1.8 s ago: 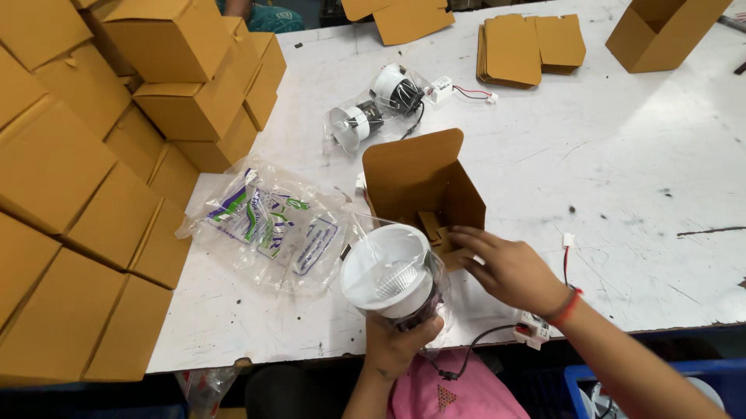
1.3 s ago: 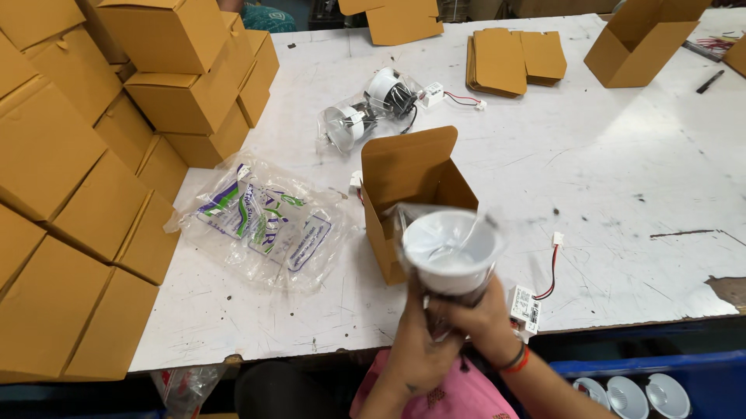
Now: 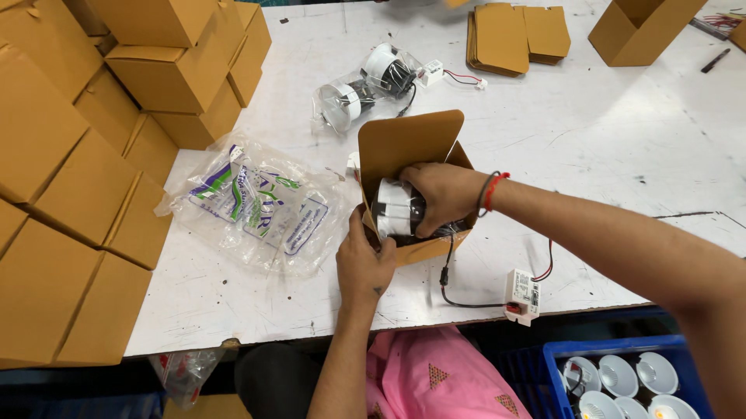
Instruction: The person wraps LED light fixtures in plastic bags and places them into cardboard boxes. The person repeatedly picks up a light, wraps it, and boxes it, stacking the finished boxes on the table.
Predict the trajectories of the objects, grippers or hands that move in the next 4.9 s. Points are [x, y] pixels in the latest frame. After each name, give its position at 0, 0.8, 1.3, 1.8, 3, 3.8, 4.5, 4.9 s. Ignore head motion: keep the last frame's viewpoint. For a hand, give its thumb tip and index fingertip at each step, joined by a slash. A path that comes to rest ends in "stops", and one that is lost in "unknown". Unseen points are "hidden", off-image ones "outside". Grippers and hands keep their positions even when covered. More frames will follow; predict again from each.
bagged LED downlight with driver: [402, 209] [401, 225] [411, 224] [413, 220] [408, 226] stops
brown cardboard box with flap lid: [414, 198] [407, 208] [410, 206] [411, 206] [405, 208] [400, 209] [411, 197] [414, 199]
left hand: [387, 236]/[357, 202] [386, 241]/[355, 208] [384, 244]/[354, 206] [384, 247]/[359, 209] [382, 247]/[349, 212] [375, 235]/[360, 209] [382, 241]/[364, 210] [386, 245]/[368, 214]
right hand: [423, 231]/[405, 183] [423, 239]/[403, 209] [425, 228]/[390, 190] [418, 238]/[381, 198] [519, 325]/[507, 294] [412, 207]/[404, 164] [418, 191]/[413, 182] [397, 205]/[399, 203]

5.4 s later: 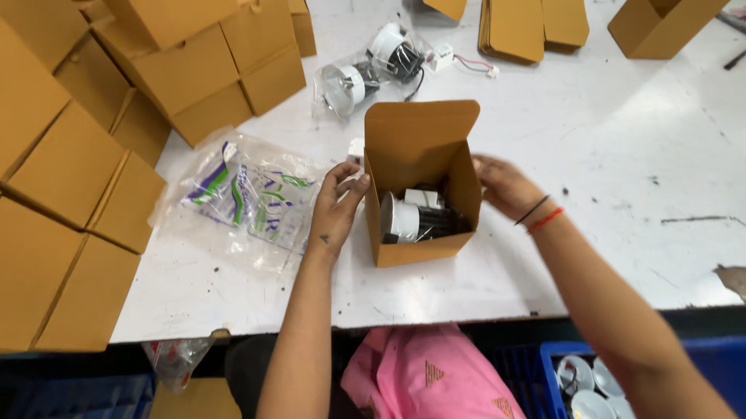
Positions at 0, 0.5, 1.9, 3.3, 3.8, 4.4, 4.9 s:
brown cardboard box with flap lid: [422, 192] [423, 204] [420, 276] [563, 186] [232, 246] [124, 277] [124, 277]
printed pack of plastic bags: [245, 204] [245, 204] [245, 204] [399, 245] [383, 239] stops
stack of closed cardboard boxes: [204, 64] [204, 64] [204, 64] [204, 64] [204, 64] [204, 64] outside
left hand: [363, 178]/[352, 166] [380, 165]/[382, 162] [411, 320]/[388, 232] [452, 286]/[416, 245] [225, 313]/[119, 299] [140, 172]/[94, 162] [81, 91]/[95, 104]
right hand: [476, 158]/[454, 157] [471, 152]/[428, 156] [451, 305]/[404, 231] [567, 212]/[585, 142] [278, 259]/[202, 226] [283, 86]/[310, 71] [301, 75]/[302, 69]

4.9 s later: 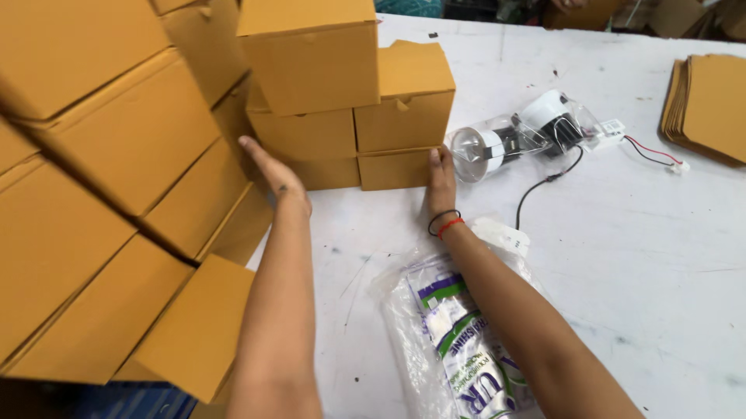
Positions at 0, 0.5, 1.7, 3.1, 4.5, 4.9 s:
brown cardboard box with flap lid: [204, 329] [204, 329] [204, 329] [204, 329] [204, 329] [281, 307]
stack of closed cardboard boxes: [347, 105] [341, 121] [308, 78] [298, 148] stops
closed brown cardboard box: hidden hidden [415, 61] [278, 75] [286, 59] [286, 59]
left hand: [243, 141]/[248, 145] [352, 209]/[306, 203] [344, 181]/[294, 174] [345, 221]/[326, 202] [292, 401]/[286, 383] [253, 385]/[251, 345]
right hand: [437, 152]/[436, 141] [425, 113]/[416, 114] [401, 81]/[427, 40] [310, 110]/[339, 22] [273, 268]/[288, 213] [269, 383]/[317, 282]

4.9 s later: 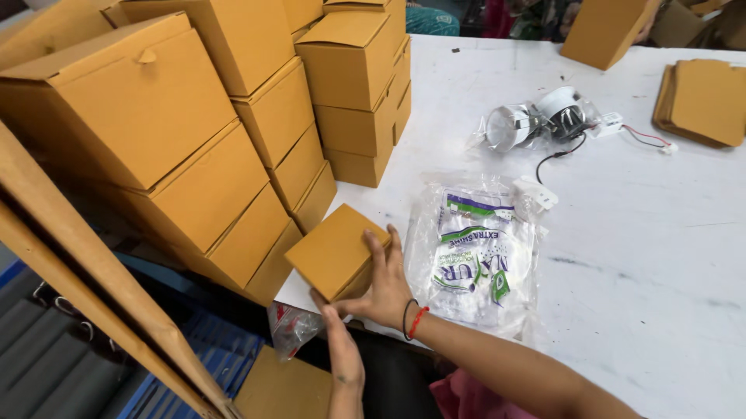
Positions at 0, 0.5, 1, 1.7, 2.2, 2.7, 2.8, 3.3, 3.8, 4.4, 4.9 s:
brown cardboard box with flap lid: [340, 256] [446, 144] outside hidden hidden hidden hidden hidden hidden hidden hidden
printed pack of plastic bags: [476, 256] [476, 256] [476, 256] [476, 256] [528, 261] [510, 274] [508, 271] [458, 255] [407, 256] [386, 261] [388, 249]
small clear plastic bag: hidden hidden hidden hidden hidden hidden hidden hidden hidden [540, 283] [560, 323]
left hand: [325, 308]/[316, 288] [386, 281]/[377, 279] [385, 252]/[369, 266] [385, 251]/[373, 266] [410, 255]/[386, 253] [524, 324]/[524, 304] [527, 329]/[526, 307] [469, 300]/[468, 275] [442, 296]/[440, 268] [415, 280]/[403, 248] [580, 303]/[554, 242]
right hand: [336, 309]/[373, 230] [459, 168]/[493, 119] [439, 31]/outside [451, 40]/[444, 19] [530, 278]/[543, 244] [619, 367]/[611, 356] [546, 356]/[540, 338] [467, 321]/[472, 313] [414, 308]/[411, 298] [588, 252]/[574, 243] [555, 268]/[544, 273]

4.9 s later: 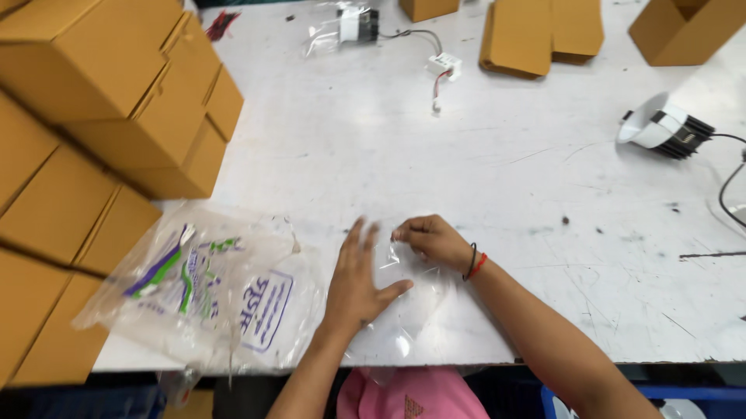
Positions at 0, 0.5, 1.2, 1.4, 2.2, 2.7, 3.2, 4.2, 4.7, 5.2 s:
small clear plastic bag: [402, 297] [362, 242] [366, 264] [373, 267] [374, 251] [365, 259] [366, 261] [358, 266] [374, 262] [374, 281]
left hand: [409, 278]/[371, 224] [317, 239]/[309, 229] [392, 250]/[366, 227] [377, 242]/[349, 224] [373, 243]/[375, 226] [377, 246]/[374, 228] [373, 246]/[373, 245] [350, 257]/[352, 242] [402, 283]/[401, 274] [413, 314]/[417, 300]
right hand: [399, 236]/[393, 242] [413, 241]/[384, 225] [408, 245]/[397, 233] [400, 268]/[384, 257] [390, 252]/[387, 254] [394, 243]/[389, 245] [390, 258]/[402, 259] [388, 249]/[398, 228] [414, 335]/[404, 302] [415, 352]/[403, 328]

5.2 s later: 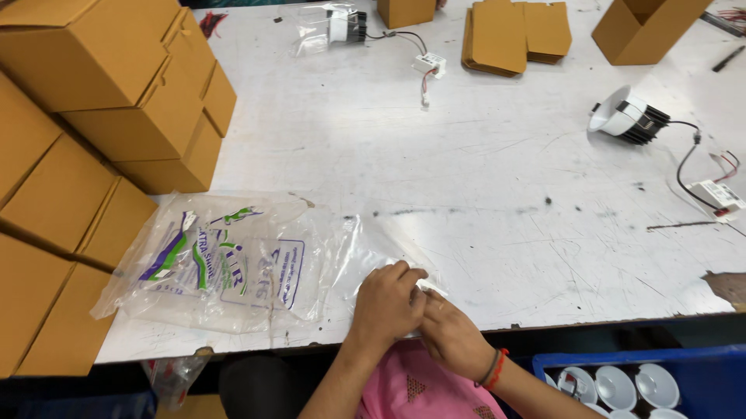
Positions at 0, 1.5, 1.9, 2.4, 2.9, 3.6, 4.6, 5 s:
small clear plastic bag: [379, 262] hidden [387, 225] [377, 229] [382, 215] [403, 220] [406, 236] [402, 215]
white and black LED downlight with driver: [628, 116] [509, 154] [498, 252] [429, 278] [429, 243] [414, 239] [412, 243] [407, 225]
right hand: [419, 329]/[407, 307] [501, 179]/[526, 149] [493, 284]/[511, 236] [425, 313]/[444, 259] [425, 275]/[449, 235] [439, 271]/[448, 242] [427, 263]/[436, 239] [429, 246]/[438, 240]

